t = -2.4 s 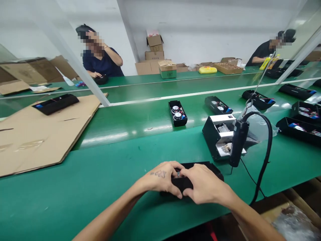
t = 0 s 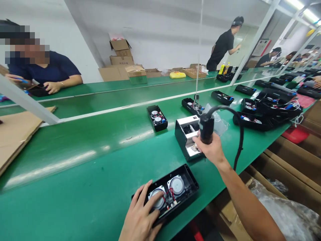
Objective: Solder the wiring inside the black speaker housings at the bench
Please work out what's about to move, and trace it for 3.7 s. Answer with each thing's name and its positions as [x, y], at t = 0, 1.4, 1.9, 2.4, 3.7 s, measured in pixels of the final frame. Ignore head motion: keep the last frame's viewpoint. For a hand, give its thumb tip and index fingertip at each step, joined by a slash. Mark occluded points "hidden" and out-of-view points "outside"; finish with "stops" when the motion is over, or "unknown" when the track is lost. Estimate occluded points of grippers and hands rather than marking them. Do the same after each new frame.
black hanging electric screwdriver: [207, 129] [224, 188] [221, 201] [219, 183] [220, 124]
right hand: [192, 142]/[198, 140] [190, 193]/[193, 179] [184, 198]/[188, 196] [195, 178]/[202, 165] [203, 123]/[210, 122]

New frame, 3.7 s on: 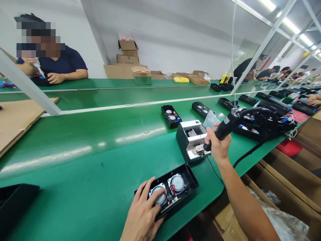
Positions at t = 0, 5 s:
black hanging electric screwdriver: [223, 129] [204, 149]

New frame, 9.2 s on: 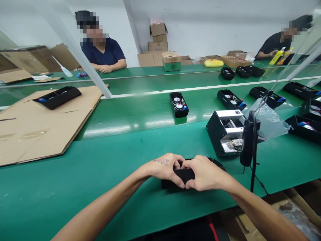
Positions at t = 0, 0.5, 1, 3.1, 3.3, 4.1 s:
black hanging electric screwdriver: [249, 141] [249, 141] [249, 141] hidden [280, 196] hidden
black speaker housing: [192, 173] [192, 173] [192, 188] [194, 181] [194, 181] [194, 179]
left hand: [185, 190]/[172, 179] [188, 192]/[175, 182] [183, 212]/[179, 203] [192, 203]/[185, 199] [191, 203]/[185, 199] [193, 199]/[186, 197]
right hand: [189, 185]/[185, 176] [187, 188]/[180, 176] [243, 144]/[264, 132] unknown

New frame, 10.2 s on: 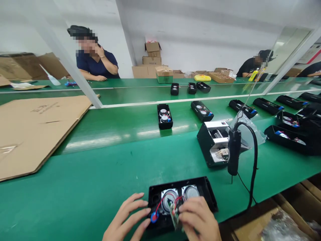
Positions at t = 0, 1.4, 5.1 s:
black speaker housing: [181, 202] [181, 200] [183, 190]
left hand: [145, 218]/[149, 213] [159, 216]/[171, 209] [183, 213]/[179, 207]

